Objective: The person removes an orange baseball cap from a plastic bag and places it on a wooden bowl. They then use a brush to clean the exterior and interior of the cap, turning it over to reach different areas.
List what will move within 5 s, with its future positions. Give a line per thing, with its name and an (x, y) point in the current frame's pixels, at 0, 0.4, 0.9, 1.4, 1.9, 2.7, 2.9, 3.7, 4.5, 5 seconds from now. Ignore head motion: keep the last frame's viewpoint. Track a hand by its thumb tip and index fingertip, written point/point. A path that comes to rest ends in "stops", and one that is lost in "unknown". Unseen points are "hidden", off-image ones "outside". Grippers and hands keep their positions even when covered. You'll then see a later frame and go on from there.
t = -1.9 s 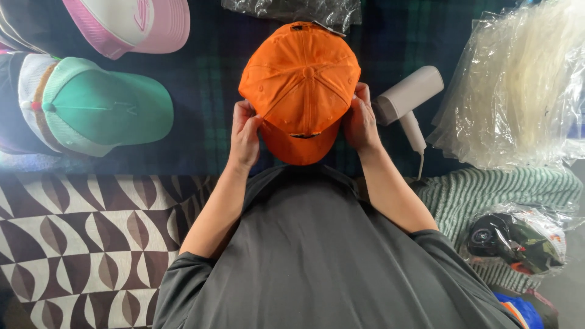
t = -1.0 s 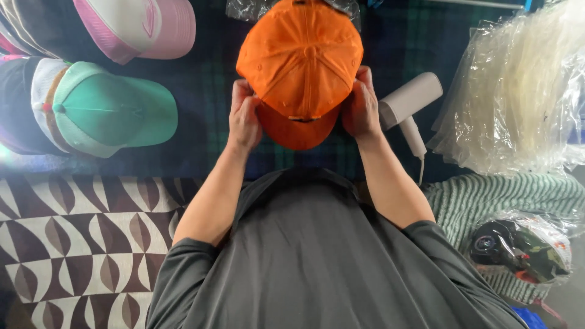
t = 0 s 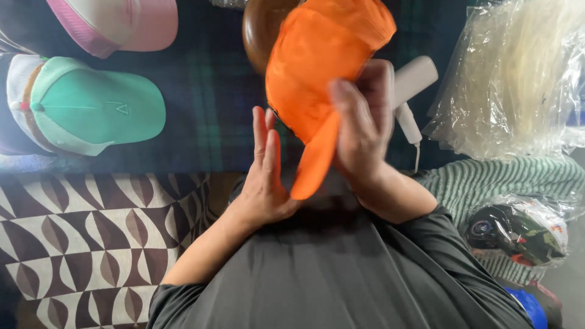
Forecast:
orange baseball cap: (320, 82) (281, 88) (307, 125) (305, 132) (297, 134) (268, 133) (242, 146) (174, 155) (276, 133) (296, 131)
wooden brush: hidden (357, 127) (368, 125) (377, 123) (364, 122) (335, 120) (325, 119) hidden (339, 121) (328, 150)
white curved cap insert: hidden (272, 106) (300, 145) (295, 148) (286, 148) (280, 130) (337, 125) (247, 107) stops
left hand: (316, 194)/(272, 127) (234, 140)/(228, 135) (263, 152)/(259, 154) (266, 154)/(261, 154) (261, 153)/(257, 145) (229, 157)/(227, 152) (202, 166)/(201, 163) (130, 199)/(119, 182) (245, 163)/(236, 155) (266, 159)/(260, 147)
right hand: (340, 93)/(341, 82) (420, 89)/(411, 95) (357, 131)/(363, 122) (377, 140)/(385, 133) (320, 132)/(319, 121) (328, 117)/(328, 116) (381, 94)/(380, 88) (320, 81)/(321, 75) (337, 140)/(348, 127) (345, 164)/(344, 151)

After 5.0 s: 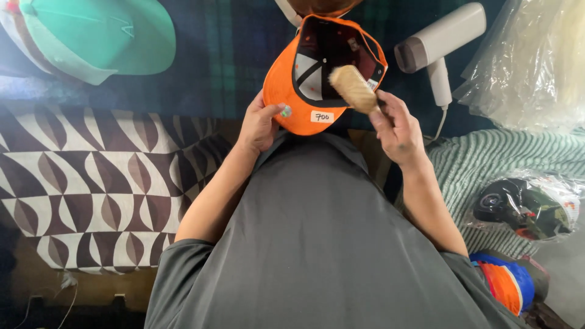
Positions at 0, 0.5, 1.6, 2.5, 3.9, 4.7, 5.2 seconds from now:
orange baseball cap: (322, 75) (311, 76) (332, 90) (326, 82) (327, 82) (323, 68) (316, 69)
wooden brush: (359, 96) (311, 79) (287, 98) (325, 68) (346, 97) (337, 72) (336, 81)
left hand: (286, 105)/(280, 90) (274, 89)/(262, 72) (287, 113)/(280, 88) (274, 93)/(276, 81) (293, 100)/(286, 87) (287, 100)/(288, 88) (287, 92)/(286, 79)
right hand: (375, 114)/(376, 99) (319, 99)/(326, 77) (316, 101)/(310, 92) (333, 98)/(329, 84) (357, 121)/(358, 102) (345, 104)/(346, 83) (339, 110)/(340, 88)

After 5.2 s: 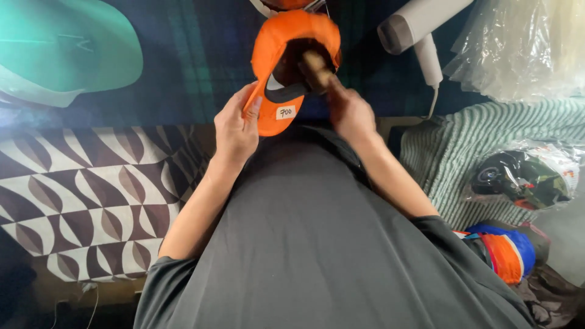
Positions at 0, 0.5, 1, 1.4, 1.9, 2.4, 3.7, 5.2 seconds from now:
orange baseball cap: (292, 69) (300, 65) (280, 80) (283, 80) (297, 79) (285, 73) (287, 50) (311, 51)
wooden brush: (319, 73) (308, 69) (309, 86) (341, 83) (358, 25) (371, 47) (285, 90) (304, 94)
left hand: (265, 97)/(262, 83) (265, 97)/(263, 84) (259, 87)/(256, 69) (244, 74)/(245, 53) (298, 51)/(283, 34) (249, 62)/(259, 58) (251, 64)/(250, 50) (288, 41)/(290, 10)
right hand: (325, 105)/(324, 81) (320, 99)/(317, 75) (322, 111)/(319, 90) (346, 108)/(353, 87) (330, 50)/(353, 47) (365, 77)/(367, 72) (305, 117)/(302, 112) (311, 103)/(301, 85)

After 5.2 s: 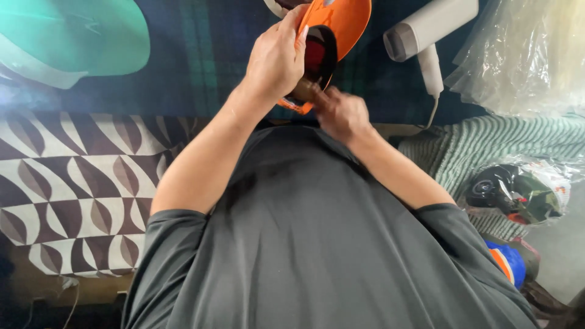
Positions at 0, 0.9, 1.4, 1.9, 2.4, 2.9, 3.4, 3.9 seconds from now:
orange baseball cap: (320, 46) (312, 46) (302, 41) (299, 40) (308, 35) (311, 59) (287, 56) (302, 101)
wooden brush: (309, 90) (325, 56) (287, 86) (309, 66) (314, 78) (307, 80) (384, 66) (395, 34)
left hand: (299, 34)/(303, 3) (275, 38)/(273, 11) (259, 54)/(251, 33) (263, 52)/(259, 31) (278, 20)/outside (295, 25)/(297, 3) (255, 16)/(256, 1) (325, 55)/(309, 58)
right hand: (315, 100)/(307, 81) (335, 90)/(339, 73) (309, 108)/(306, 106) (321, 102)/(323, 96) (328, 101)/(328, 83) (322, 100)/(322, 83) (380, 100)/(388, 106) (365, 91)/(376, 73)

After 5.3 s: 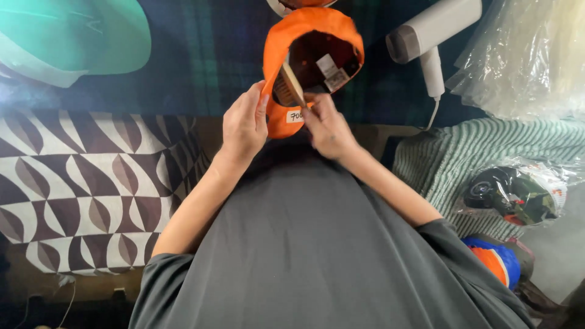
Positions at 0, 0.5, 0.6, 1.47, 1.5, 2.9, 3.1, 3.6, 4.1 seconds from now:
orange baseball cap: (306, 69) (295, 75) (306, 67) (301, 76) (295, 79) (281, 78) (292, 73) (281, 64) (319, 79)
wooden brush: (292, 87) (319, 70) (332, 56) (297, 90) (304, 87) (315, 79) (308, 75) (321, 88) (302, 101)
left hand: (264, 100)/(263, 84) (269, 84)/(271, 70) (272, 82)/(275, 67) (265, 83)/(281, 72) (264, 81)/(277, 69) (279, 40)/(282, 43) (297, 28)/(298, 34) (281, 11)/(270, 13) (288, 71)/(295, 63)
right hand: (310, 104)/(315, 93) (328, 95)/(331, 83) (333, 95)/(338, 81) (313, 112)/(312, 101) (320, 107)/(321, 95) (335, 93)/(334, 78) (329, 88)/(324, 76) (342, 118)/(340, 109) (320, 114)/(325, 111)

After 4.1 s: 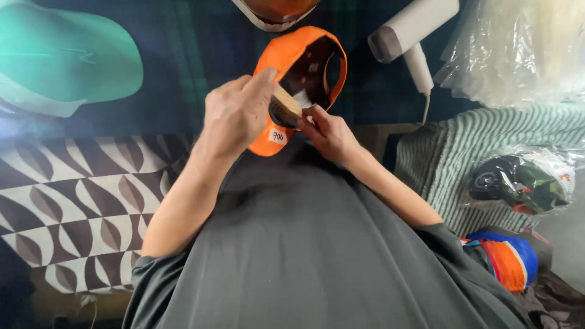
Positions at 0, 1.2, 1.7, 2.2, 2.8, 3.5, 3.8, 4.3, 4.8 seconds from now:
orange baseball cap: (294, 84) (279, 88) (278, 90) (270, 77) (279, 75) (281, 73) (293, 80) (295, 79) (296, 86)
wooden brush: (289, 106) (320, 81) (336, 29) (338, 53) (285, 97) (333, 67) (357, 34) (305, 67) (421, 41)
left hand: (264, 78)/(270, 70) (243, 77)/(245, 68) (293, 45)/(260, 47) (248, 58)/(257, 40) (260, 52)/(264, 29) (254, 72)/(253, 54) (260, 92)/(254, 64) (266, 95)/(261, 69) (255, 97)/(249, 79)
right hand: (308, 117)/(313, 113) (335, 104)/(346, 103) (319, 57)/(336, 52) (344, 92)/(348, 82) (303, 118)/(311, 113) (332, 103)/(341, 92) (333, 72)/(343, 69) (316, 96)/(322, 98) (387, 70)/(388, 78)

